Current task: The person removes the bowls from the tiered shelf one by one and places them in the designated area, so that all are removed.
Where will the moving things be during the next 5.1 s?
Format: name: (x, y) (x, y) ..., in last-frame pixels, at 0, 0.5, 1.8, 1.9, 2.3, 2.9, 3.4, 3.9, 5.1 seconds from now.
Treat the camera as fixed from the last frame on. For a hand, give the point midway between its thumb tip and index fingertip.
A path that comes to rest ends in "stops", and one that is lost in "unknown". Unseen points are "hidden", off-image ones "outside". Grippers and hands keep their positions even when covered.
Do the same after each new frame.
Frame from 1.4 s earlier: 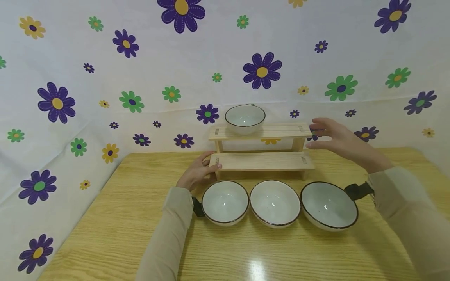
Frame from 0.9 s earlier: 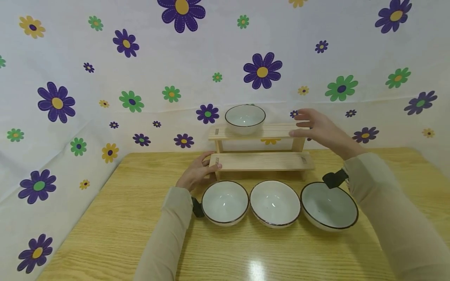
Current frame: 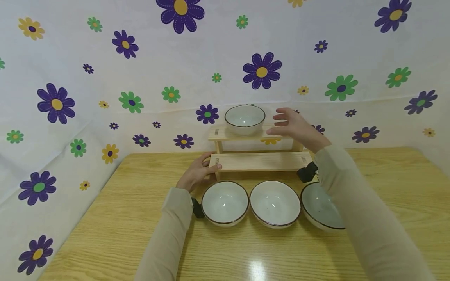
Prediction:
white bowl with brown rim: (245, 119) (245, 119) (244, 118) (244, 118) (247, 120) (259, 118) (270, 119) (279, 121) (306, 125)
right hand: (271, 120) (261, 120) (250, 119) (250, 119) (252, 120) (264, 118) (274, 117) (283, 120) (309, 124)

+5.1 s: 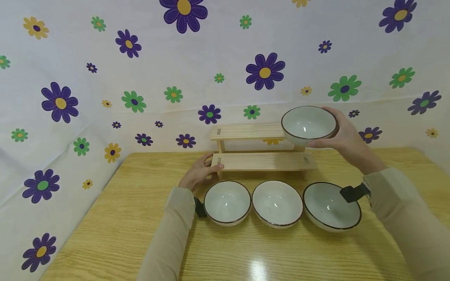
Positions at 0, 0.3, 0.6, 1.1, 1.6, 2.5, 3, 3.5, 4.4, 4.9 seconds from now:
white bowl with brown rim: (309, 126) (316, 128) (322, 132) (328, 137) (339, 143) (359, 155) (371, 161) (379, 168) (386, 182) (386, 192)
right hand: (312, 125) (319, 128) (324, 131) (333, 138) (344, 143) (360, 154) (372, 161) (381, 169) (388, 179) (387, 187)

